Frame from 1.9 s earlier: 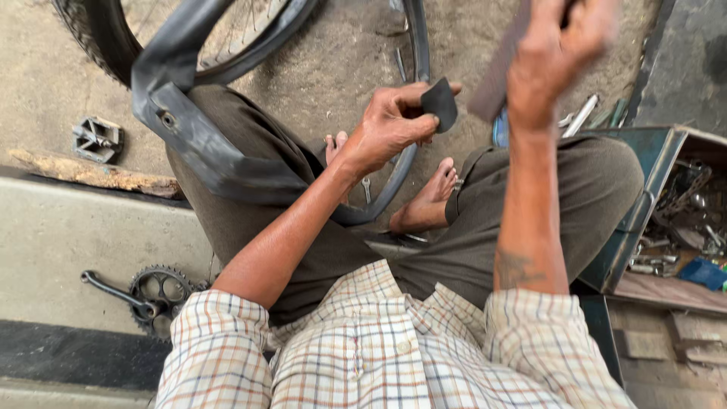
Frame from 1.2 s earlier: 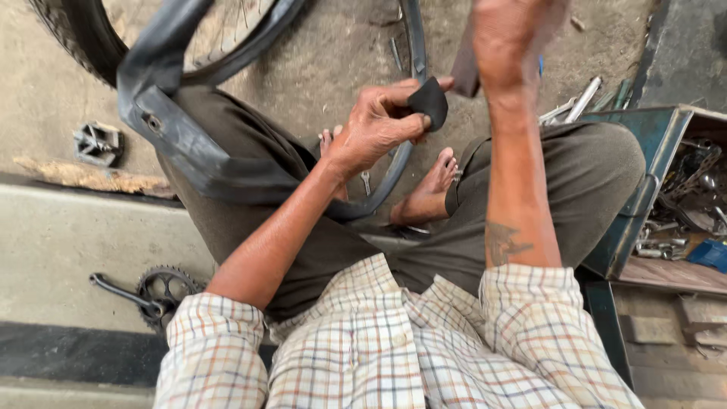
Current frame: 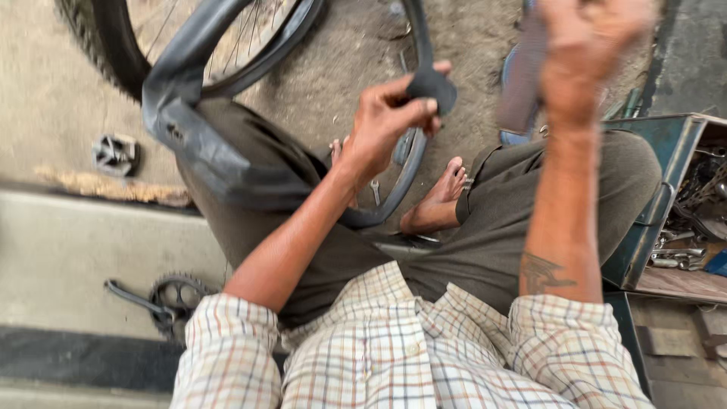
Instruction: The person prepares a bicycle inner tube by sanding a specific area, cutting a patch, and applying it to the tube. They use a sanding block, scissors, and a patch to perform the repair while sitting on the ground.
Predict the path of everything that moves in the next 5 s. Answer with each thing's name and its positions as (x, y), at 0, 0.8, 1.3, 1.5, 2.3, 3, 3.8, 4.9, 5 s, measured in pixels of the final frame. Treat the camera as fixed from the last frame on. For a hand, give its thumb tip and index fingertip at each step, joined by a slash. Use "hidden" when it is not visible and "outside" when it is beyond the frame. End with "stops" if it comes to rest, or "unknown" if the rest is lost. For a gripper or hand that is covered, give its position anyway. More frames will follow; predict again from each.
black rubber patch: (433, 91) (450, 76) (447, 70) (417, 54) (419, 59) (430, 59) (427, 60) (430, 46) (431, 53)
brown sanding block: (523, 77) (533, 323) hidden hidden hidden hidden hidden hidden hidden
left hand: (431, 98)/(443, 64) (453, 96)/(458, 65) (442, 89)/(463, 50) (412, 71)/(429, 31) (411, 62)/(420, 25) (416, 80)/(440, 29) (420, 62)/(423, 43) (425, 53)/(425, 43) (426, 51)/(425, 44)
right hand: (530, 13)/outside (566, 288)/(581, 281) (485, 71)/(483, 44) (434, 56)/(431, 29) (434, 60)/(424, 35) (453, 47)/(451, 35) (438, 56)/(432, 41) stops

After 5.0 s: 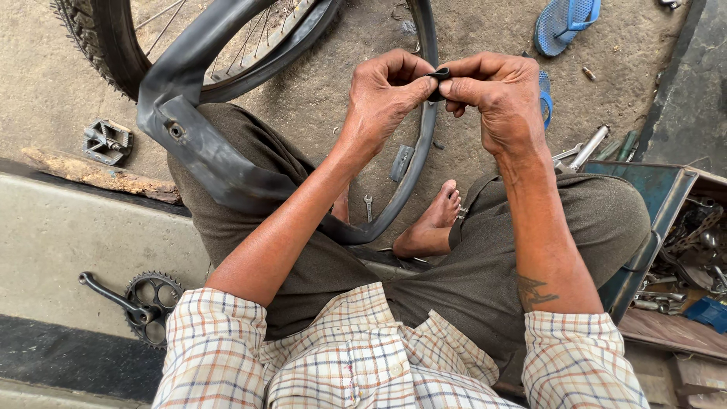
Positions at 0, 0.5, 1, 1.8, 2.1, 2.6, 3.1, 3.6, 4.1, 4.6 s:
black rubber patch: (438, 81) (439, 76) (441, 64) (446, 67) (449, 63) (441, 58) (441, 62) (436, 56) (445, 75) (445, 70)
left hand: (434, 78)/(433, 71) (434, 69)/(436, 60) (432, 60)/(434, 58) (437, 67)/(440, 61) (439, 67)/(441, 59) (436, 67)/(438, 48) (436, 73)/(438, 48) (433, 71)/(436, 51) (434, 77)/(443, 61) (438, 85)/(445, 68)
right hand: (446, 84)/(444, 69) (448, 73)/(444, 61) (459, 66)/(453, 54) (455, 66)/(453, 60) (449, 60)/(456, 62) (442, 67)/(443, 55) (442, 80)/(442, 55) (436, 105)/(437, 57) (458, 75)/(457, 59) (454, 72)/(455, 66)

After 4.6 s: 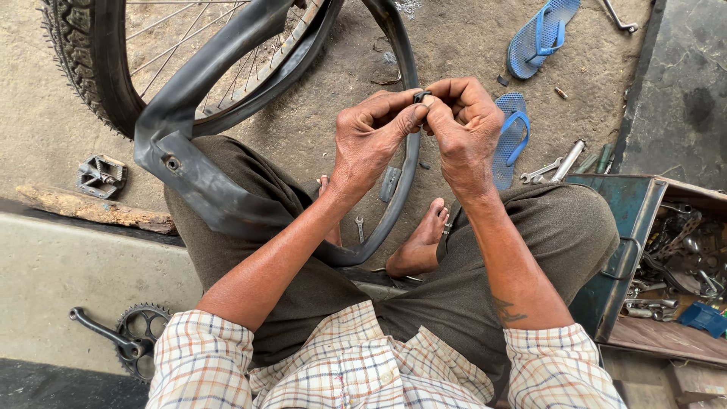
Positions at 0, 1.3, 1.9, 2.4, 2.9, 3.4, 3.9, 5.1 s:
black rubber patch: (421, 98) (408, 124) (408, 118) (400, 107) (423, 129) (401, 113) (397, 113) (423, 128)
metal scissors: hidden hidden hidden hidden (650, 329) (409, 125) (415, 135) (528, 95)
left hand: (416, 110)/(422, 96) (405, 118)/(405, 114) (405, 106)/(409, 103) (396, 94)/(404, 92) (414, 119)/(425, 118) (400, 103)/(416, 100) (394, 106)/(407, 105) (418, 134)/(427, 113)
right hand: (429, 99)/(430, 94) (517, 358)/(518, 353) (442, 346)/(444, 345) (467, 350)/(464, 358) (588, 316)/(576, 315) (428, 146)/(418, 124) (438, 168)/(416, 149) (435, 132)/(463, 96)

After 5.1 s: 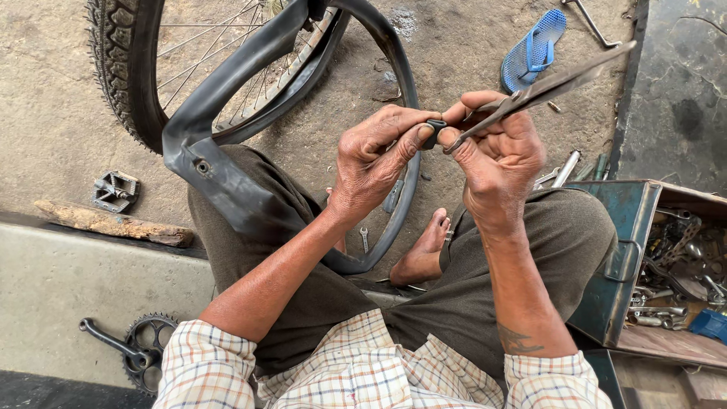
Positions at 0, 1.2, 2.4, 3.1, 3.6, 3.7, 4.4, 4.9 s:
black rubber patch: (434, 130) (414, 130) (415, 150) (419, 157) (416, 158) (417, 158) (413, 154) (413, 153)
metal scissors: (528, 97) (451, 161) (438, 162) (439, 162) (436, 164) stops
left hand: (430, 135)/(437, 116) (411, 132)/(416, 125) (411, 142)/(412, 135) (409, 150)/(413, 144) (407, 151)/(410, 146) stops
right hand: (444, 133)/(469, 100) (430, 207)/(447, 152) (454, 219)/(455, 161) (461, 225)/(452, 159) (459, 226)/(450, 166) (458, 227)/(448, 167) stops

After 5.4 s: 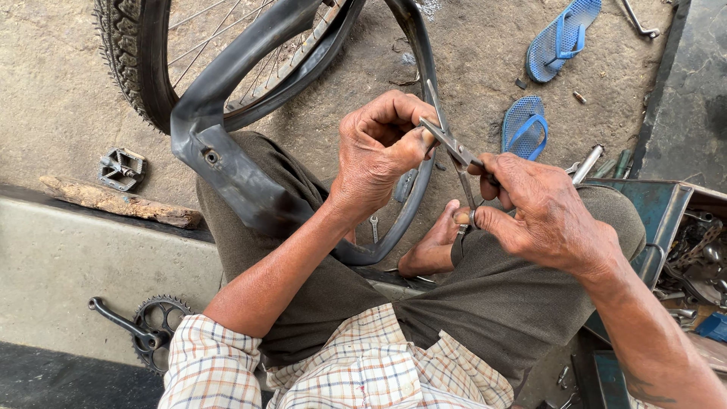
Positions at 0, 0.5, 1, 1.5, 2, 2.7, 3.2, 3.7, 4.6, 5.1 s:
black rubber patch: (429, 137) (439, 136) (433, 118) (453, 128) (510, 232) (532, 335) (514, 339) (514, 339) hidden hidden
metal scissors: (457, 155) (563, 121) (547, 354) (548, 361) (546, 378) (546, 378) (546, 378) (546, 378) hidden hidden
black bicycle inner tube: (217, 161) (217, 161) (217, 161) (217, 161) (217, 161) (217, 161) (217, 161) (217, 161) (271, 121) (279, 140)
left hand: (428, 134)/(430, 128) (436, 136)/(437, 133) (436, 132)/(453, 97) (466, 178)/(477, 102) (526, 272)/(558, 232) (570, 366)/(603, 321) (512, 207)/(514, 191) (370, 185)/(366, 165) (200, 56)/(213, 78) (236, 42)/(241, 43)
right hand: (477, 216)/(474, 165) (555, 159)/(548, 135) (538, 353)/(562, 353) (535, 373)/(554, 369) (563, 331)/(570, 318) (535, 346)/(534, 340) (537, 363)/(540, 361) (479, 371)/(504, 372) (337, 219)/(343, 178) (317, 212)/(318, 202)

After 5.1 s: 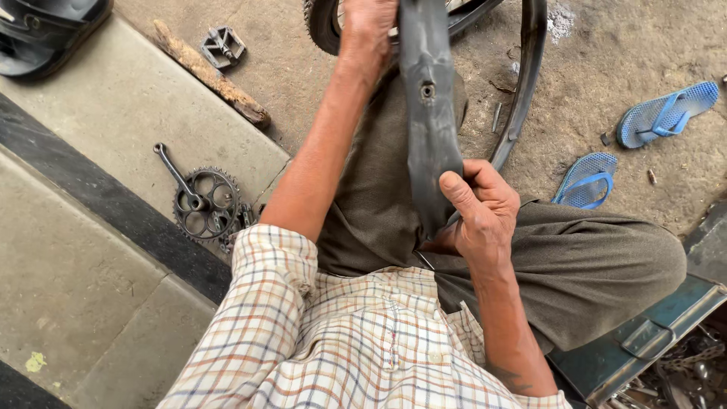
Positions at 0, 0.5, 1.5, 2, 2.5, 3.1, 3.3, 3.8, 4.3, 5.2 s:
brown sanding block: hidden hidden outside hidden hidden (656, 252) (607, 229) (544, 122) (508, 122) (534, 117)
black bicycle inner tube: (427, 97) (429, 89) (525, 104) (581, 130) (495, 176) (474, 196) (501, 169) (473, 109) (478, 97) (488, 119)
left hand: outside/(408, 2) (412, 15)/(419, 9) (513, 149)/(511, 125) (554, 172)/(561, 145) (486, 207)/(489, 186) (470, 223)/(467, 194) (487, 199)/(480, 163) (471, 148)/(469, 128) (475, 151)/(479, 141) (470, 153)/(476, 131)
right hand: (449, 172)/(445, 164) (433, 165)/(431, 171) (581, 371)/(592, 369) unknown

